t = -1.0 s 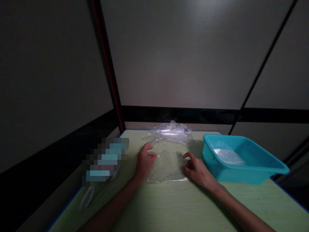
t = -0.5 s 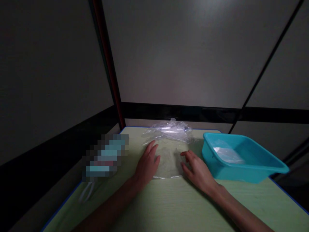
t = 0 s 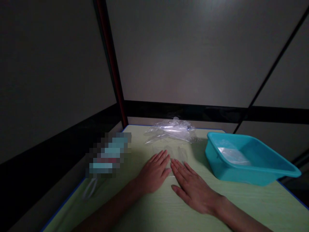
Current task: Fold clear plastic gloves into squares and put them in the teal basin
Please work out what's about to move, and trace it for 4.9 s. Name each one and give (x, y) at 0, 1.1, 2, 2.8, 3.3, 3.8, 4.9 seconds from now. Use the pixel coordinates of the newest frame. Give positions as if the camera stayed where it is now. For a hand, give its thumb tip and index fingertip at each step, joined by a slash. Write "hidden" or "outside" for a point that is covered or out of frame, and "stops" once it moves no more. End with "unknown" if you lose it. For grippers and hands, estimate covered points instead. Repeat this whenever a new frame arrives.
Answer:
clear plastic glove: (170, 162) (170, 162) (171, 160) (176, 158) (178, 168) (173, 178) (170, 171)
left hand: (169, 170)/(171, 157) (161, 168)/(163, 151) (168, 187)/(175, 164) (164, 167)/(171, 157) (164, 158)/(163, 166) (161, 160)/(159, 164) (156, 150)/(153, 140)
right hand: (174, 189)/(170, 166) (181, 191)/(176, 164) (190, 172)/(186, 175) (192, 158)/(190, 162) (195, 155)/(195, 160) (186, 158)/(188, 162) (190, 177)/(193, 185)

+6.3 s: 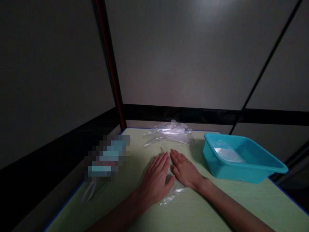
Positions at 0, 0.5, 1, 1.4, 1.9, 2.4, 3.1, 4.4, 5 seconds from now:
clear plastic glove: (170, 176) (169, 175) (167, 176) (169, 176) (170, 176) (171, 176) (168, 176) (165, 165) (164, 165)
left hand: (170, 176)/(171, 157) (179, 183)/(169, 161) (165, 179)/(158, 160) (161, 154)/(173, 162) (163, 156)/(174, 167) (164, 157)/(174, 167) (164, 157)/(174, 167) (156, 148)/(168, 160) (154, 147)/(166, 159)
right hand: (172, 166)/(170, 153) (170, 167)/(169, 154) (171, 165)/(171, 152) (190, 187)/(189, 190) (191, 189)/(191, 193) (192, 187)/(190, 189) (191, 184)/(181, 181) (177, 160)/(177, 158) (178, 161)/(178, 154)

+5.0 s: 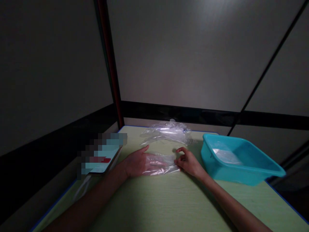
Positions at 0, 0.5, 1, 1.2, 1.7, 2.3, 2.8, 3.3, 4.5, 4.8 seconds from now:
clear plastic glove: (161, 164) (160, 165) (160, 166) (166, 167) (161, 166) (161, 167) (160, 167) hidden (165, 158) (167, 159)
left hand: (152, 146)/(164, 158) (153, 148)/(164, 159) (150, 147)/(148, 140) (172, 169)/(169, 153) (168, 176)/(161, 159) (163, 177)/(157, 159) (162, 177)/(155, 159) unknown
right hand: (176, 161)/(176, 154) (164, 174)/(164, 157) stops

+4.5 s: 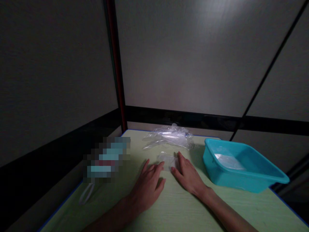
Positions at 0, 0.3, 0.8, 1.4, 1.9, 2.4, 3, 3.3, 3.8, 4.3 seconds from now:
clear plastic glove: (167, 162) (169, 163) (167, 167) (166, 166) (171, 171) (172, 168) (170, 162) (170, 163) (166, 163) (165, 163)
left hand: (163, 179)/(168, 165) (160, 175)/(164, 160) (163, 184)/(170, 163) (171, 199)/(178, 176) (163, 166)/(170, 165) (162, 173)/(167, 157) (164, 166)/(161, 154) (164, 164)/(160, 155) (165, 162)/(159, 155) (160, 166)/(156, 157)
right hand: (173, 168)/(178, 153) (181, 165)/(180, 151) (184, 175)/(180, 175) (180, 176)/(181, 179) (184, 185)/(178, 184) (183, 173)/(180, 174) (175, 155)/(173, 155) (181, 151)/(177, 149) (166, 176)/(166, 159) (166, 178)/(165, 159)

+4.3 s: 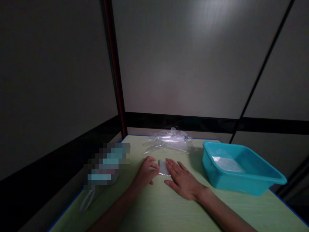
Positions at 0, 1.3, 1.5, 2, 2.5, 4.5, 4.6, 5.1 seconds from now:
clear plastic glove: (165, 168) (167, 169) (167, 169) (167, 167) (169, 168) (164, 174) (165, 174) (168, 171)
left hand: (161, 171)/(156, 162) (165, 179)/(167, 164) (164, 178)/(167, 165) (165, 180)/(164, 162) (165, 182)/(167, 167) (163, 164)/(167, 159) (163, 165)/(166, 159) (167, 169)/(169, 159)

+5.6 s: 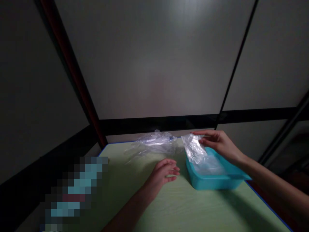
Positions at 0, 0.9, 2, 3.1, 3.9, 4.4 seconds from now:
clear plastic glove: (195, 150) (219, 177) (203, 179) (204, 169) stops
left hand: (175, 165)/(175, 164) (188, 173)/(190, 167) (188, 171)/(189, 167) (174, 165)/(171, 166) (154, 171)/(151, 171) (145, 172)/(142, 172)
right hand: (199, 142)/(193, 135) (213, 167)/(210, 175) (210, 185)/(203, 185) (217, 167)/(211, 166) (218, 174)/(211, 173) (163, 148)/(163, 144)

